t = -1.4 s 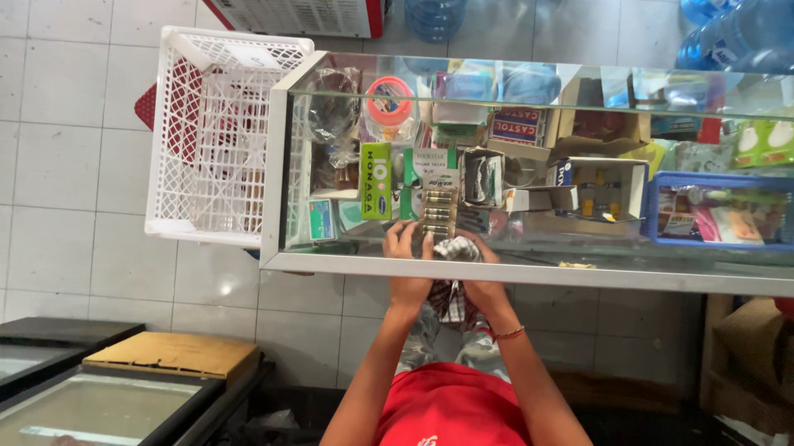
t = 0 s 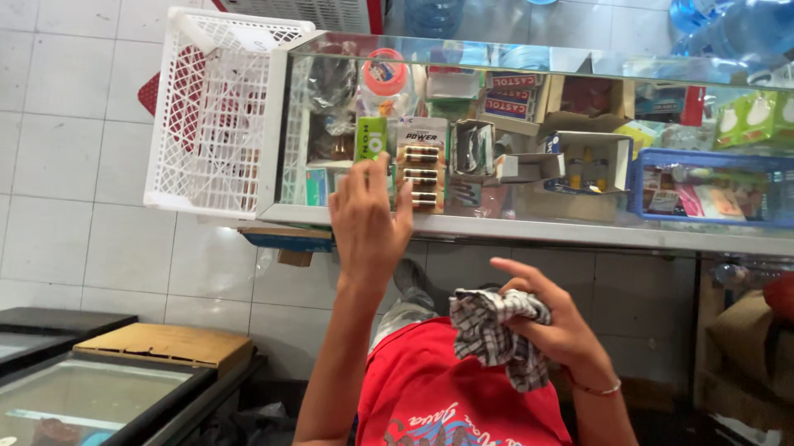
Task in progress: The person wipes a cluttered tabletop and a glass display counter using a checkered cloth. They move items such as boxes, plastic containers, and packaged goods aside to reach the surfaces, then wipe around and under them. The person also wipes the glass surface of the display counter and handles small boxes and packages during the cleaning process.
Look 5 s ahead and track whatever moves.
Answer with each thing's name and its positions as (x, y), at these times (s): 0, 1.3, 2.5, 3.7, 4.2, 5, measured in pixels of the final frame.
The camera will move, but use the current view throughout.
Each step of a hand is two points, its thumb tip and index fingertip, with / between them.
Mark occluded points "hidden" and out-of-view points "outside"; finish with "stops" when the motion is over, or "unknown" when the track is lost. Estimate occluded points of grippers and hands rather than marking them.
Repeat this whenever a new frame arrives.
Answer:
checkered cloth: (496, 332) (446, 262) (535, 335) (446, 258) (441, 262) (475, 319)
green and white Honaga fastener box: hidden hidden (505, 257) (518, 167) stops
left hand: (405, 184)/(388, 164) (406, 222)/(391, 192) (482, 290)/(460, 266) (408, 170)/(429, 165) (437, 196)/(425, 168) (428, 271)/(420, 256)
right hand: (499, 322)/(494, 260) (436, 227)/(449, 184) (530, 320)/(539, 254) (429, 214)/(458, 161) (431, 214)/(454, 173) (481, 311)/(482, 262)

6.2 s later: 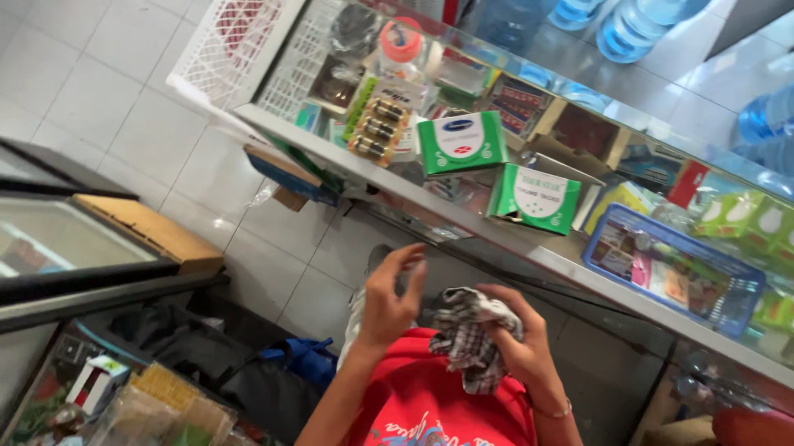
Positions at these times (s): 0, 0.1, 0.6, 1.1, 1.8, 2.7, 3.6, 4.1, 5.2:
checkered cloth: (474, 334) (451, 329) (370, 225) (352, 218) (356, 214) (457, 335) (597, 400) (422, 265) (379, 233)
lime green Honaga staples box: (359, 107) (359, 107) (359, 107) (365, 124) (372, 145) (426, 292) (640, 245) stops
left hand: (422, 264)/(419, 243) (388, 254)/(387, 240) (350, 164)/(337, 139) (345, 163)/(347, 147) (360, 171)/(365, 167) (395, 277)/(396, 251) (500, 305)/(499, 279) (428, 193)/(416, 155) (389, 161)/(397, 131)
right hand: (488, 324)/(483, 287) (458, 316)/(451, 278) (374, 192)/(386, 168) (359, 190)/(375, 162) (376, 196)/(379, 193) (463, 317)/(471, 289) (621, 375)/(611, 338) (429, 237)/(446, 209) (406, 204)/(422, 182)

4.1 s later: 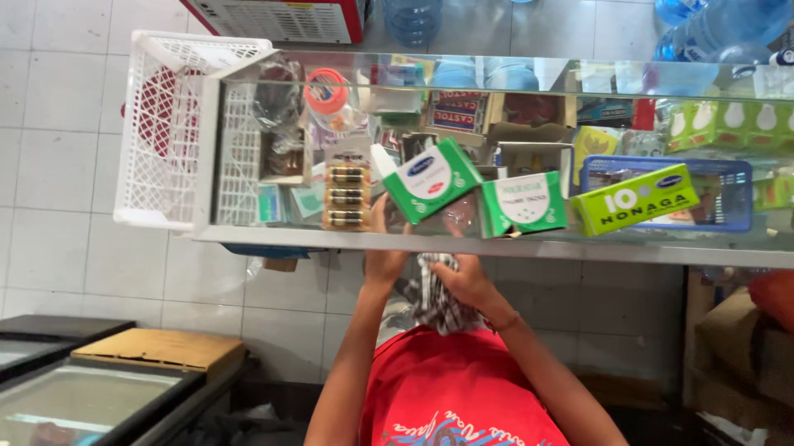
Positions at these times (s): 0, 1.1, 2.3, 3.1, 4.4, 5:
checkered cloth: (439, 295) (385, 280) (408, 285) (518, 357) (517, 359) (397, 308)
Faster F3 pen box: hidden (400, 160) (415, 232) (470, 309) (762, 202) (762, 202)
left hand: (414, 226)/(387, 196) (364, 213)/(359, 181) (400, 231)/(401, 224) (483, 339)/(478, 317) (447, 289)/(444, 279) (342, 254)/(344, 250)
right hand: (433, 266)/(438, 233) (398, 242)/(402, 214) (416, 252)/(430, 228) (525, 338)/(519, 320) (495, 332)/(485, 297) (385, 275)/(385, 261)

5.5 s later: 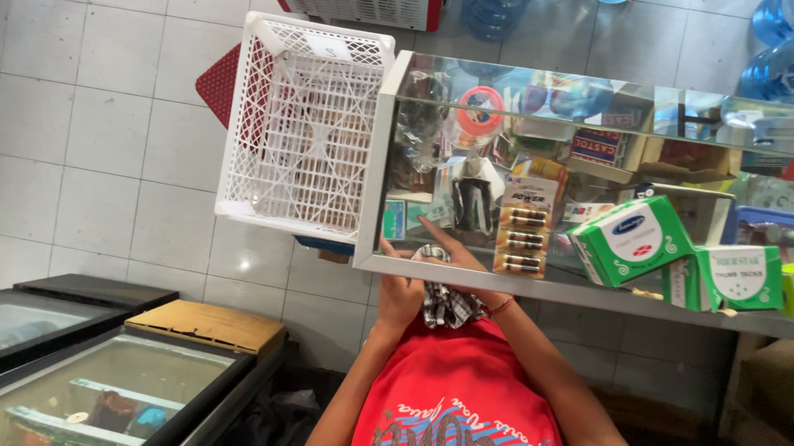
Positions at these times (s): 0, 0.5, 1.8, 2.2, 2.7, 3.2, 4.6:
checkered cloth: (447, 297) (446, 294) (689, 434) outside outside (658, 402) (446, 291)
small teal and white staple box: (393, 219) (410, 221) (647, 369) outside outside stops
left hand: (420, 261)/(377, 232) (423, 254)/(403, 232) (658, 395)/(654, 390) outside (737, 363)/(726, 337) (545, 320)/(524, 298) (449, 236)/(392, 214)
right hand: (422, 262)/(421, 216) (423, 247)/(423, 213) (693, 400)/(677, 382) outside outside (642, 367)/(621, 346) (432, 243)/(436, 214)

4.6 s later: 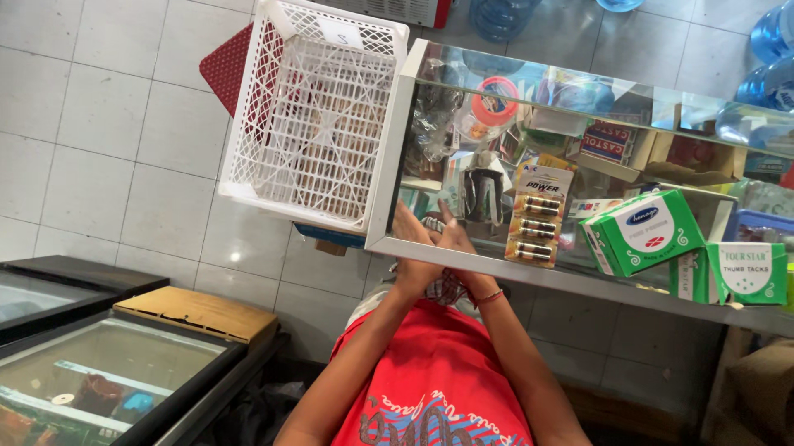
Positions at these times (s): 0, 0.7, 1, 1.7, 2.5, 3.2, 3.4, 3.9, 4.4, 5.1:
checkered cloth: (447, 282) (443, 282) (446, 284) (510, 332) outside outside outside (745, 433) (541, 311) (459, 303)
small teal and white staple box: hidden hidden hidden (466, 290) outside outside stops
small teal and white staple box: hidden hidden hidden hidden (709, 408) (685, 401) (685, 396) (668, 392) (510, 266) (456, 197)
small teal and white staple box: hidden hidden hidden hidden hidden (680, 393) (682, 385) (613, 371) (406, 295) (445, 254)
left hand: (454, 226)/(398, 201) (452, 220)/(403, 200) (438, 218)/(404, 210) (462, 283)/(461, 275) (739, 395)/(732, 385) (711, 390)/(714, 381) (702, 390)/(708, 372) (688, 388)/(673, 355) (398, 301)/(400, 266) (437, 267)/(447, 223)
right hand: (436, 234)/(439, 206) (430, 238)/(435, 206) (434, 243)/(439, 216) (510, 316)/(506, 285) outside outside outside (701, 445)/(728, 368) (486, 307)/(536, 240) (425, 313)/(460, 238)

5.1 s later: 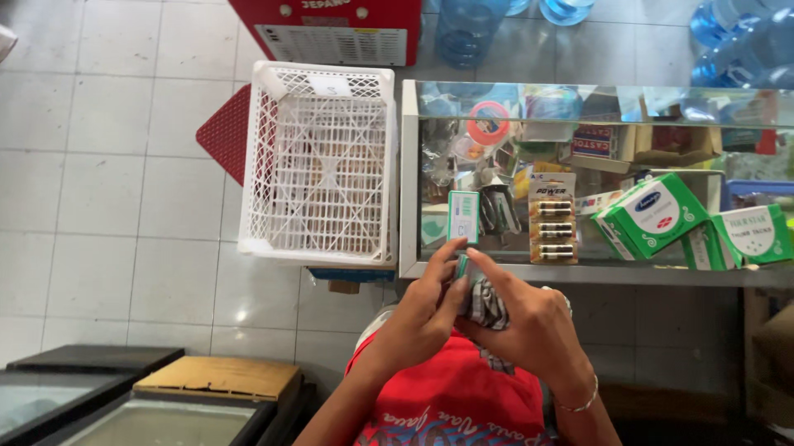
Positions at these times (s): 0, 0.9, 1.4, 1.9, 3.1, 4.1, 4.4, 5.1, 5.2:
checkered cloth: (489, 310) (538, 325) (625, 361) (732, 375) outside outside outside stops
small teal and white staple box: (463, 268) (505, 232) stops
left hand: (461, 280)/(462, 238) (435, 345)/(438, 343) (537, 317)/(535, 302) (636, 272)/(637, 254) outside outside outside outside outside
right hand: (459, 326)/(478, 249) (521, 303)/(542, 250) (609, 340)/(607, 304) (722, 356)/(718, 323) outside outside outside outside outside

